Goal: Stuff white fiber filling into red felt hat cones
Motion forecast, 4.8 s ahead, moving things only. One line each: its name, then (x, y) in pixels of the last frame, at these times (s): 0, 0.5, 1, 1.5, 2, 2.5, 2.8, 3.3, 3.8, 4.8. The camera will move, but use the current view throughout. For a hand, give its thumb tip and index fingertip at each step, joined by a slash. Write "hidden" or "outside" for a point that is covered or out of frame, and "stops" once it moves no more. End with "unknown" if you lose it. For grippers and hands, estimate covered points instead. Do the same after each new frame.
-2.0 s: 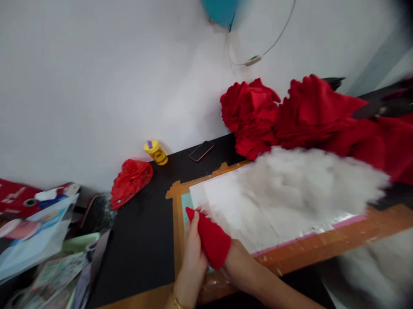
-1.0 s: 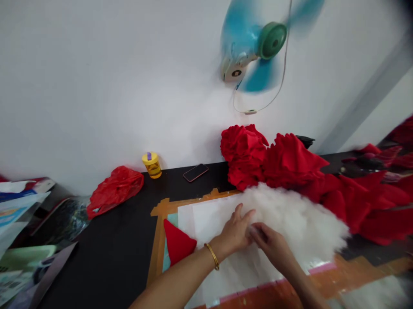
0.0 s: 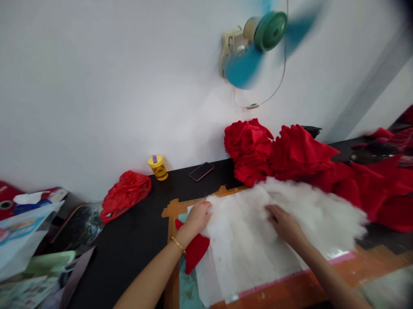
tuft of white fiber filling: (221, 211) (236, 209) (250, 211) (221, 217) (220, 213) (214, 218) (212, 216) (215, 219) stops
left hand: (208, 213)/(213, 211) (244, 219)/(242, 193) (260, 222)/(266, 226) (205, 231)/(213, 223) (210, 218)/(218, 211) (205, 220)/(209, 217) (199, 222)/(204, 220) (200, 220)/(202, 219) (214, 217)/(213, 216) (215, 213)/(213, 215)
right hand: (271, 216)/(264, 210) (266, 205)/(267, 196) (275, 223)/(261, 206) (262, 217)/(251, 201) (230, 209)/(226, 211) (222, 212)/(216, 211) (224, 212)/(221, 201) (235, 217)/(227, 214) (228, 217)/(225, 216) (225, 217)/(222, 215)

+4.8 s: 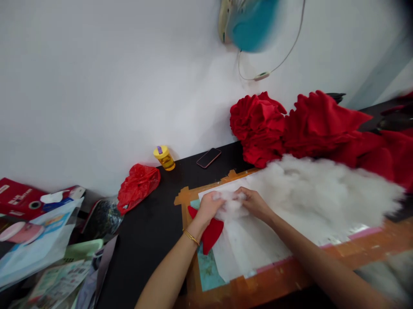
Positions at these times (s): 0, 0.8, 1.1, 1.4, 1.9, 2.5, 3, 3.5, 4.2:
tuft of white fiber filling: (231, 204) (232, 205) (231, 199) (231, 203) (230, 201) (234, 204) (232, 202) (228, 210) (232, 219)
left hand: (227, 198)/(225, 200) (226, 202)/(226, 201) (226, 200)/(219, 190) (226, 203)/(225, 202) (210, 208)/(209, 191) (230, 214)/(231, 200) (223, 211)/(226, 195) (215, 214)/(216, 209) (221, 235)/(219, 222)
right hand: (237, 201)/(235, 199) (237, 203)/(236, 199) (242, 199)/(241, 195) (240, 201)/(240, 197) (255, 197)/(248, 184) (235, 202)/(239, 205) (237, 205)/(236, 184) (235, 222)/(225, 198) (235, 219)/(224, 214)

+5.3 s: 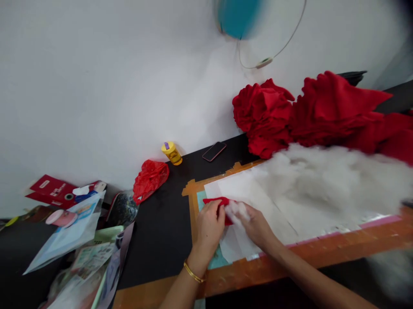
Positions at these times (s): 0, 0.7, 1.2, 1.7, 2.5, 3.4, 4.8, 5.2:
red felt hat cone: (220, 209) (231, 192) (247, 198) (230, 206) (229, 208) (227, 208) (221, 210) (220, 209)
tuft of white fiber filling: (236, 211) (241, 210) (248, 227) hidden hidden hidden (228, 220) (229, 217)
left hand: (220, 206)/(225, 202) (232, 211)/(239, 205) (232, 222)/(232, 211) (230, 201)/(219, 197) (225, 201)/(208, 193) (235, 208)/(221, 201) (212, 203)/(219, 203) (206, 202)/(216, 200)
right hand: (235, 212)/(229, 210) (235, 213)/(234, 215) (238, 206)/(235, 208) (228, 211)/(220, 206) (226, 214)/(222, 209) (231, 224)/(220, 220) (238, 211)/(234, 211) (242, 225)/(238, 216)

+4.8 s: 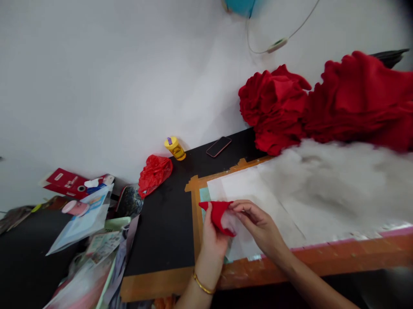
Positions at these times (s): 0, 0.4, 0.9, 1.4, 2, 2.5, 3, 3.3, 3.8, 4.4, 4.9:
red felt hat cone: (219, 215) (218, 212) (228, 220) (220, 214) (221, 213) (217, 212) (218, 213) (226, 216) (229, 211) (227, 206) (229, 208)
tuft of white fiber filling: (229, 221) (230, 217) (230, 215) (230, 213) (232, 215) (227, 209) (227, 218) (229, 219) (233, 220) (237, 222) (236, 225)
left hand: (213, 201)/(221, 202) (208, 200)/(217, 199) (221, 208)/(225, 204) (215, 203)/(225, 202) (216, 202)/(227, 203) (216, 202)/(220, 203) (215, 204)/(223, 204) (228, 208)/(230, 206) (244, 216)/(235, 205) (227, 203)/(227, 196) (219, 199)/(229, 199)
right hand: (240, 212)/(236, 212) (243, 226)/(240, 216) (240, 226)/(228, 223) (238, 230)/(224, 221) (239, 229)/(225, 224) (239, 232)/(223, 227) (240, 228)/(227, 222) (234, 225)/(227, 226) (239, 213)/(234, 199) (248, 205)/(244, 191) (242, 229)/(231, 220)

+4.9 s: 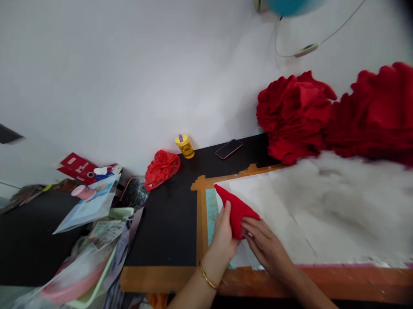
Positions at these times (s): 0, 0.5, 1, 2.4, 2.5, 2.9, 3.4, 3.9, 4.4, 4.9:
red felt hat cone: (238, 212) (241, 213) (242, 219) (244, 222) (244, 221) (237, 217) (239, 217) (230, 216) (233, 218) (237, 220)
left hand: (228, 201)/(238, 202) (228, 206)/(242, 207) (240, 211)/(232, 199) (239, 212)/(237, 202) (239, 212)/(238, 203) (229, 206)/(235, 203) (221, 204)/(228, 199) (215, 201)/(226, 199) (221, 203)/(229, 199) (225, 205)/(237, 204)

